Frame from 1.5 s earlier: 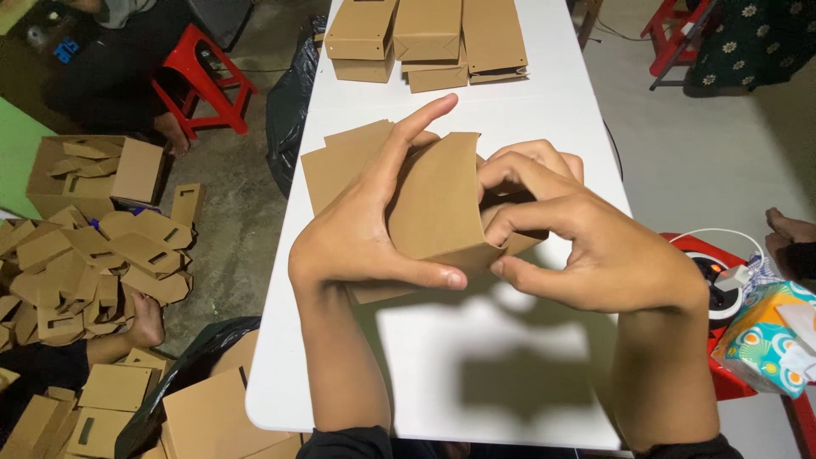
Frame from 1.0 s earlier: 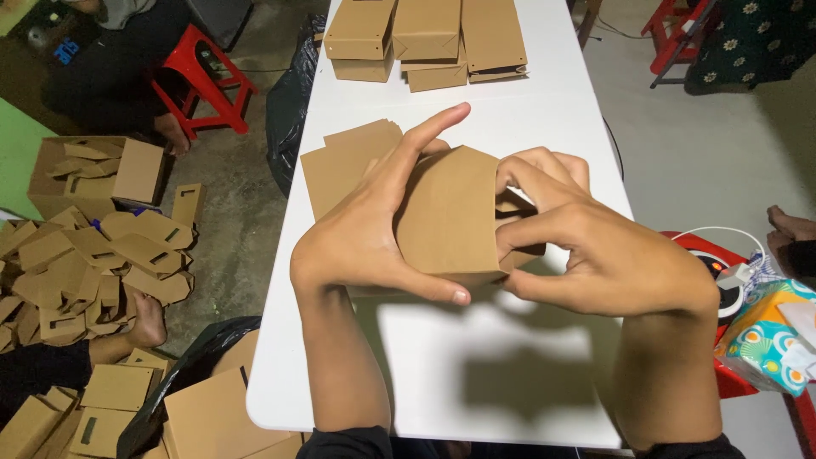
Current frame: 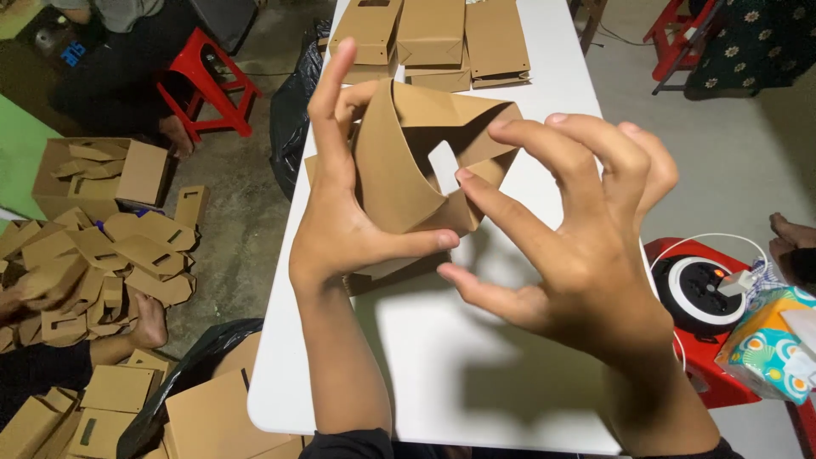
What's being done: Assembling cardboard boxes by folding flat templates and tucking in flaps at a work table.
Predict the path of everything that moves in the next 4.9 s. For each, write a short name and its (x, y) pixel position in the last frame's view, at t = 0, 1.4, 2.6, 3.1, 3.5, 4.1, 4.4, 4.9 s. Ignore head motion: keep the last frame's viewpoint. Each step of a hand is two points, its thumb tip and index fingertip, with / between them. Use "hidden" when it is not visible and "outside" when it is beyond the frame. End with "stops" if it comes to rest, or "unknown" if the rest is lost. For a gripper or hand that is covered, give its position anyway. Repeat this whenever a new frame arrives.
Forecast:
brown cardboard box with handle slot: (427, 172) (529, 166) (534, 173) (528, 171) (509, 181) (507, 225) (508, 225) (469, 221)
left hand: (462, 239)/(341, 46) (459, 152)/(464, 72) (470, 164)/(480, 101) (465, 159)/(470, 103) (481, 158)/(471, 145) (492, 187)/(492, 155) (506, 206)/(512, 178) (469, 194)/(472, 199)
right hand: (437, 253)/(468, 181) (612, 144)/(697, 84) (623, 163)/(601, 145) (606, 165)/(594, 168) (559, 156)/(559, 170) (545, 175)/(562, 203) (535, 196)/(546, 228) (514, 203)/(539, 223)

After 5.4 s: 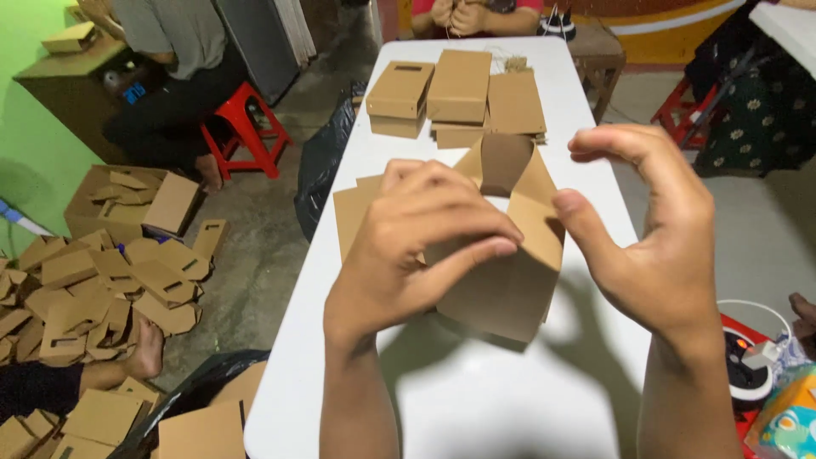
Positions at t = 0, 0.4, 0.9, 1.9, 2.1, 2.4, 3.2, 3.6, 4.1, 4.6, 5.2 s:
brown cardboard box with handle slot: (504, 242) (513, 234) (518, 269) (512, 258) (503, 255) (501, 257) (507, 261) (511, 270) (522, 282) (525, 292) (507, 285)
left hand: (514, 247)/(516, 240) (472, 177)/(483, 130) (505, 217)/(517, 214) (500, 224)/(504, 246) (474, 211)/(418, 245) (474, 212)/(435, 246) (485, 221)/(509, 233) (490, 223)/(523, 213) (499, 229)/(460, 259) (508, 221)/(459, 256) (498, 225)/(479, 264)
right hand: (564, 185)/(579, 146) (568, 186)/(554, 178) (554, 211)/(542, 200) (559, 197)/(552, 211) (548, 218)/(532, 216) (553, 221)/(540, 226) (564, 237)/(543, 229) (555, 230)/(557, 219) (572, 220)/(562, 226) (573, 211)/(564, 233) (536, 243)/(545, 242)

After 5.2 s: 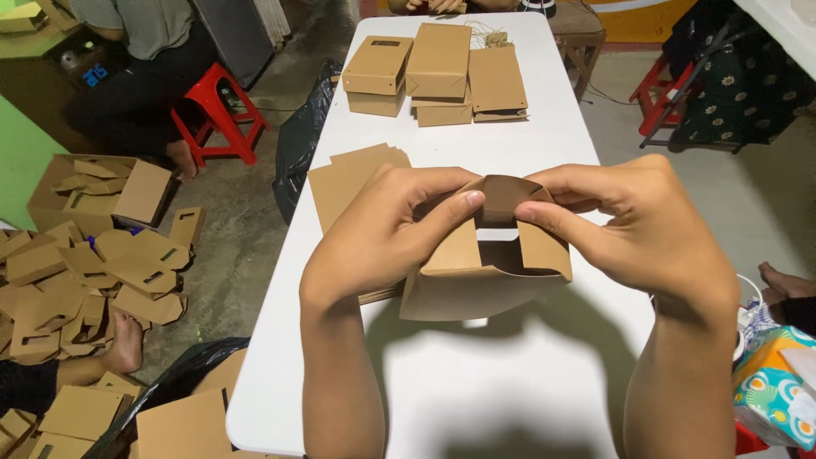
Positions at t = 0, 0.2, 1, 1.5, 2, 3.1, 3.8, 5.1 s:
brown cardboard box with handle slot: (491, 252) (491, 250) (499, 255) (498, 264) (499, 247) (509, 270) (519, 269) (523, 323)
left hand: (481, 189)/(462, 231) (481, 192)/(466, 229) (484, 213)/(504, 228) (486, 214)/(489, 241) (478, 203)/(501, 212) (494, 189)/(453, 232) (514, 213)/(506, 240) (501, 376)/(522, 355)
right hand: (519, 210)/(529, 209) (521, 215)/(529, 209) (546, 228)/(568, 252) (556, 211)/(570, 265) (546, 209)/(547, 233) (561, 187)/(571, 225) (585, 179)/(572, 212) (572, 376)/(558, 366)

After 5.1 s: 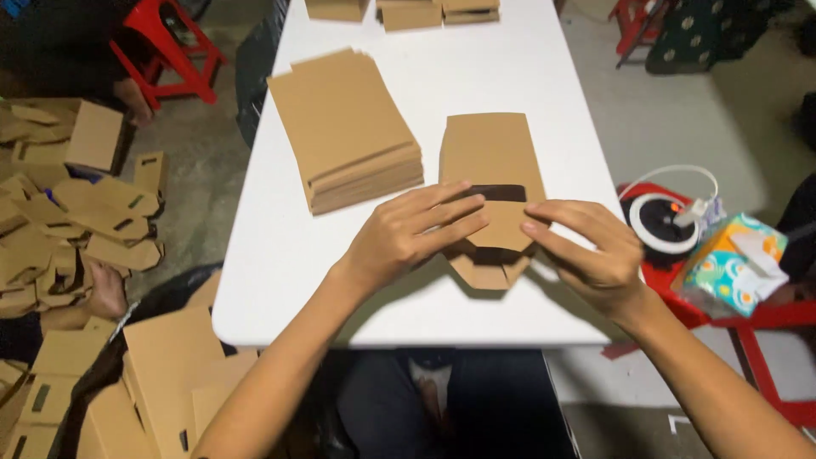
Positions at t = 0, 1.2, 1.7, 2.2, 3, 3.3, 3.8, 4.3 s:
brown cardboard box with handle slot: (490, 191) (479, 183) (472, 182) (473, 182) (473, 180) (472, 183) (469, 174) (466, 171)
left hand: (470, 240)/(489, 218) (465, 248)/(477, 219) (465, 245)/(474, 225) (456, 244)/(467, 224) (468, 243)/(465, 222) (467, 247)/(466, 223) (459, 241)/(460, 218) (482, 249)/(455, 222)
right hand: (536, 237)/(523, 229) (499, 244)/(494, 227) (480, 242)/(477, 235) (498, 239)/(495, 230) (498, 238)/(511, 219) (500, 236)/(510, 221) (499, 227)/(516, 210) (469, 225)/(481, 188)

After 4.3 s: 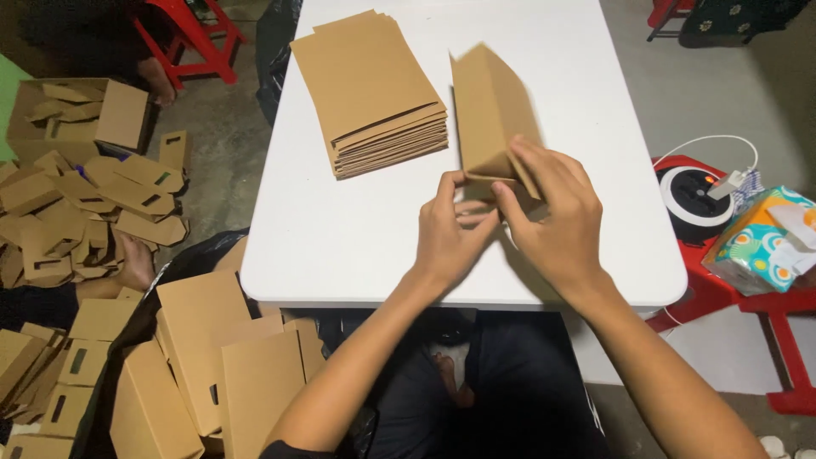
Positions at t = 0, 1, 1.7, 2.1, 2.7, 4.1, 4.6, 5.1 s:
brown cardboard box with handle slot: (495, 128) (542, 154) (518, 185) (503, 187) (504, 191) (482, 233) (466, 222) (464, 219)
left hand: (508, 211)/(481, 183) (568, 242)/(494, 152) (500, 230)/(493, 186) (464, 242)/(499, 204) (468, 258)/(490, 202) (513, 290)/(508, 203) (530, 297)/(512, 180) (525, 269)/(492, 195)
right hand: (495, 184)/(510, 143) (582, 138)/(620, 123) (519, 233)/(537, 171) (539, 256)/(541, 177) (598, 231)/(567, 175) (583, 269)/(570, 261) (555, 248)/(525, 245) (549, 250)/(516, 238)

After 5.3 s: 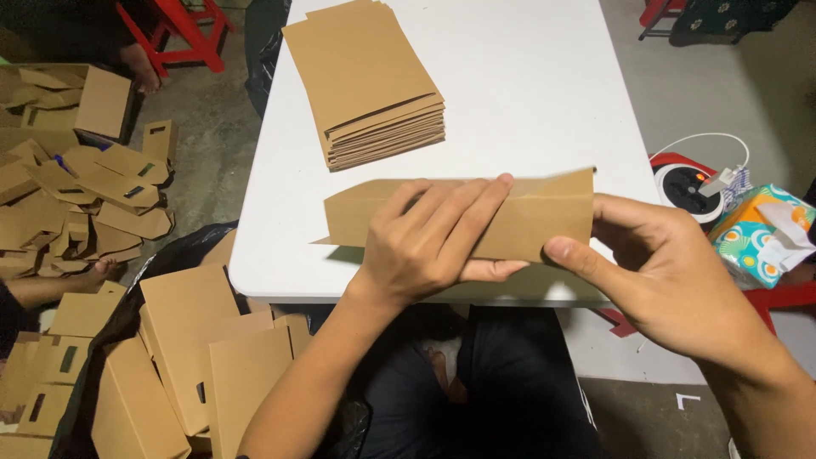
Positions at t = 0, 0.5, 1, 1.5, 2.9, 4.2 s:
brown cardboard box with handle slot: (465, 219) (462, 211) (527, 167) (522, 125) outside outside
left hand: (531, 264)/(500, 178) (536, 259)/(521, 186) (556, 278)/(536, 126) (575, 197)/(483, 44) outside outside
right hand: (552, 245)/(530, 215) (572, 235)/(538, 241) (601, 212)/(596, 219) (579, 142)/(598, 140) outside outside

